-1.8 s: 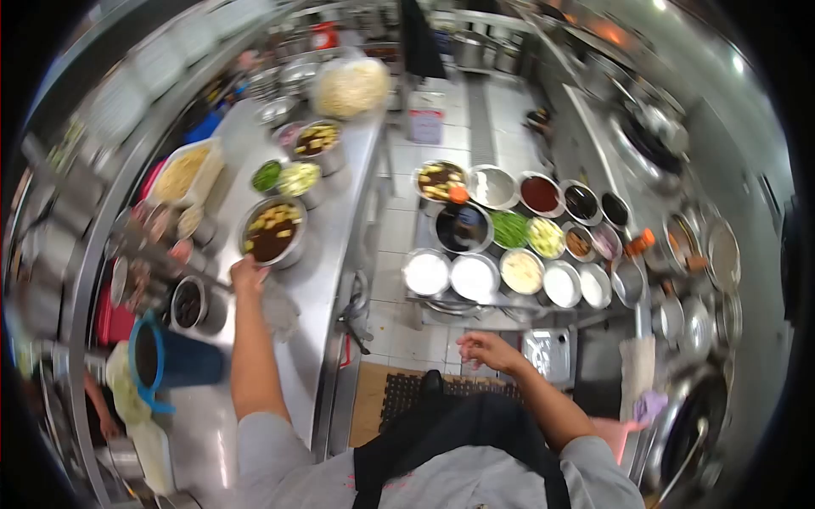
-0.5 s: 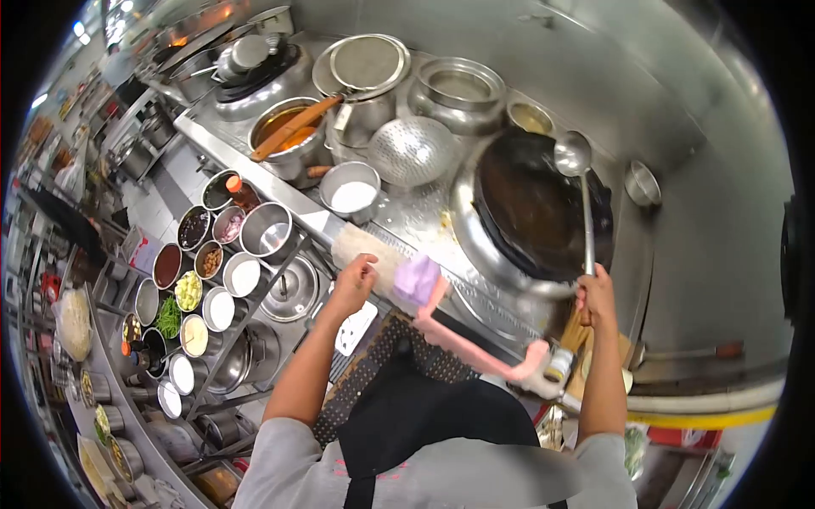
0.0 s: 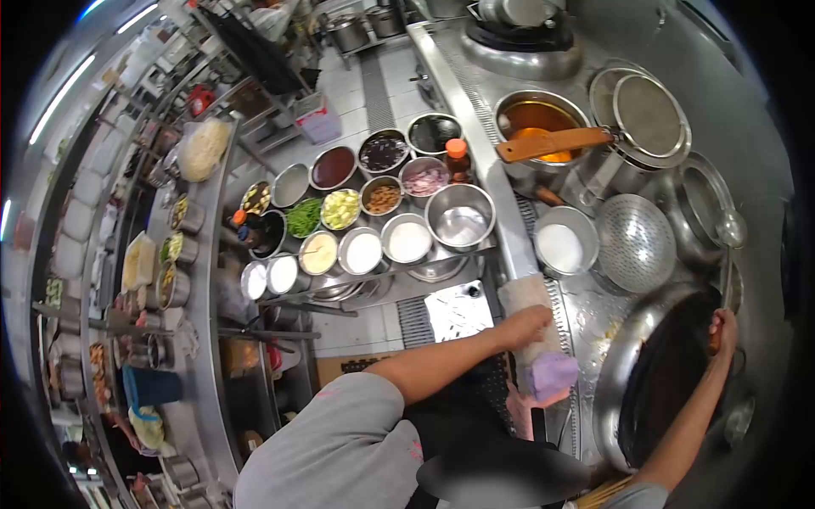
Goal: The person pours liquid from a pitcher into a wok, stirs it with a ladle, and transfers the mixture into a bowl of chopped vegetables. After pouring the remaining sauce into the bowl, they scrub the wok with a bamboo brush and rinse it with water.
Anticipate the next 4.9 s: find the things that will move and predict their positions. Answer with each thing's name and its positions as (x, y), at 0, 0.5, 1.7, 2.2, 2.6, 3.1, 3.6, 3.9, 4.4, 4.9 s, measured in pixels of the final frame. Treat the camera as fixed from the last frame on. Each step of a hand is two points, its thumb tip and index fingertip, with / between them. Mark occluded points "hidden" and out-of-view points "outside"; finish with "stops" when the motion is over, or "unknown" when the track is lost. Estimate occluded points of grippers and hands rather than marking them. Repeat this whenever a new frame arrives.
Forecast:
steel ladle with wooden handle: (727, 274) (718, 242) (743, 321) hidden hidden outside (680, 491) outside outside hidden
left hand: (542, 338)/(543, 324) (543, 339)/(545, 326) (529, 341)/(534, 326) (666, 392)/(669, 395) (701, 378)/(707, 387) (681, 446)/(676, 442) (676, 436)/(693, 421) (643, 471)/(652, 458) (635, 473)/(645, 461) (686, 387)/(698, 361)
right hand: (723, 308)/(719, 312) (718, 257)/(713, 265) (756, 340)/(751, 338) (698, 496)/(691, 499) outside (680, 449)/(675, 448) (716, 399)/(710, 398) (738, 423)/(728, 430) (741, 423)/(730, 433) (727, 341)/(727, 345)

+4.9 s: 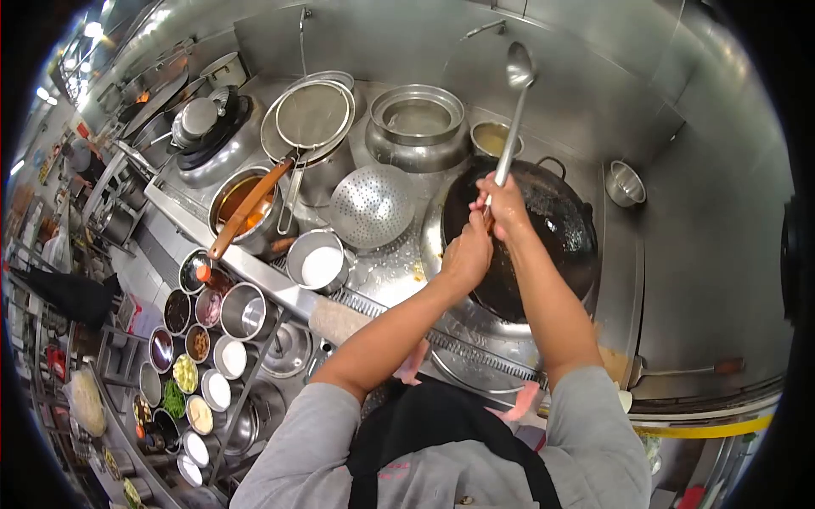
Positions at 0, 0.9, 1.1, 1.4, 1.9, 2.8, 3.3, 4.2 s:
steel ladle with wooden handle: (509, 146) (423, 130) (458, 143) (536, 200) (599, 290) (497, 158) (418, 130) (562, 244)
left hand: (489, 242)/(475, 218) (369, 298)/(372, 286) (407, 252)/(412, 245) (478, 177)/(468, 184) (548, 221)/(550, 201) (467, 223)/(468, 221) (400, 279)/(401, 267) (486, 188)/(495, 188)
right hand: (481, 179)/(487, 180) (444, 133)/(438, 139) (481, 148)/(474, 153) (561, 230)/(555, 223) (597, 321)/(585, 307) (512, 192)/(511, 180) (422, 129)/(424, 130) (581, 293)/(572, 274)

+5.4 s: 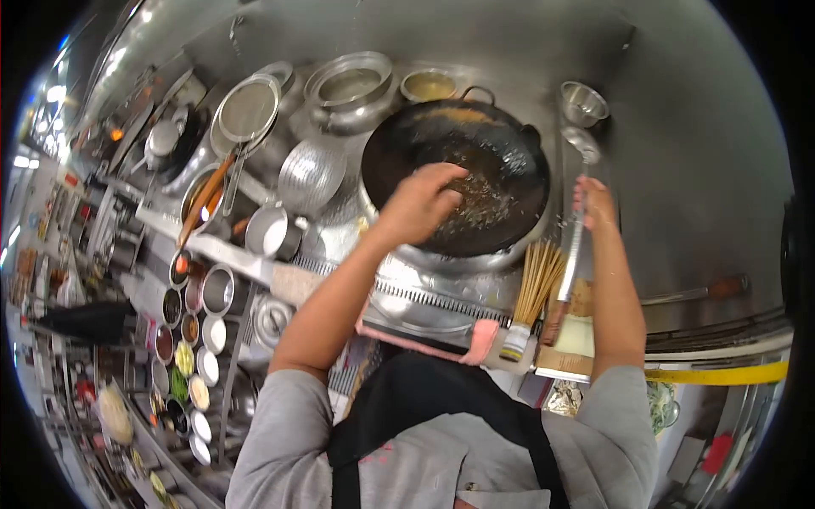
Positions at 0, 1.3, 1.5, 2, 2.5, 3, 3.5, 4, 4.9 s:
steel ladle with wooden handle: (577, 229) (588, 246) stops
bamboo wok brush: (531, 296) (533, 235) (462, 209) (418, 148) (407, 147) (450, 176) (469, 133) (509, 194) (459, 130)
purple cloth: hidden (326, 297) (326, 296) (331, 291) (331, 290) (333, 269) (399, 247) stops
left hand: (456, 197)/(462, 172) (334, 294)/(328, 277) (333, 294)/(328, 278) (337, 292)/(329, 277) (336, 289)/(330, 276) (339, 266)/(337, 257) (412, 238)/(414, 231) (412, 237)/(412, 228) (404, 237)/(408, 236)
right hand: (581, 177)/(577, 180) (523, 307)/(554, 268) (495, 252)/(496, 218) (425, 183)/(437, 159) (414, 183)/(427, 155) (464, 209)/(472, 185) (473, 171)/(486, 148) (533, 235)/(536, 210) (451, 177)/(469, 150)

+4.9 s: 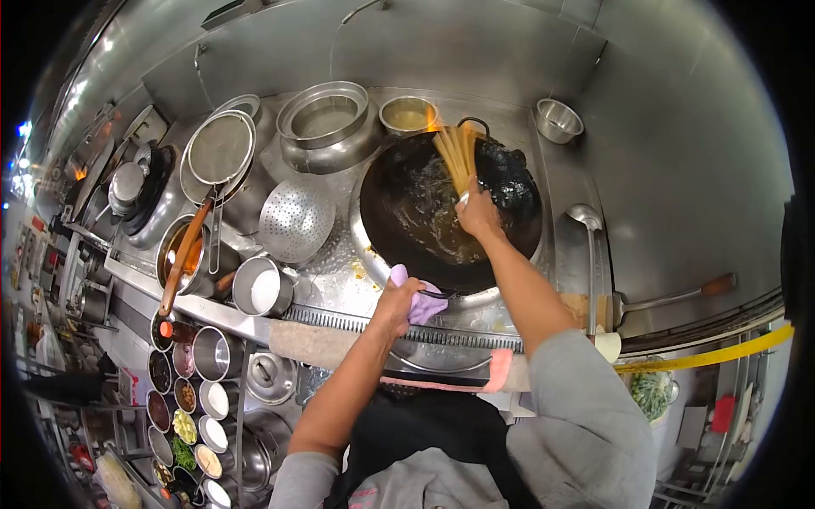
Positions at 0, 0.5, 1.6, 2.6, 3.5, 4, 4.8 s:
bamboo wok brush: (458, 165) (395, 206) (454, 217) (428, 214) (460, 252) (496, 241) (533, 262)
purple cloth: (420, 299) (418, 299) (421, 299) (418, 298) (400, 305) (424, 298) (382, 305)
left hand: (420, 286)/(423, 282) (422, 280)/(423, 279) (421, 284)/(424, 280) (420, 283)/(426, 283) (390, 282)/(395, 283) (423, 283)/(431, 285) (386, 293)/(386, 282)
right hand: (454, 214)/(467, 185) (414, 245)/(414, 207) (476, 254)/(480, 223) (455, 261)/(453, 230) (504, 285)/(486, 247) (529, 274)/(523, 245) (548, 316)/(559, 274)

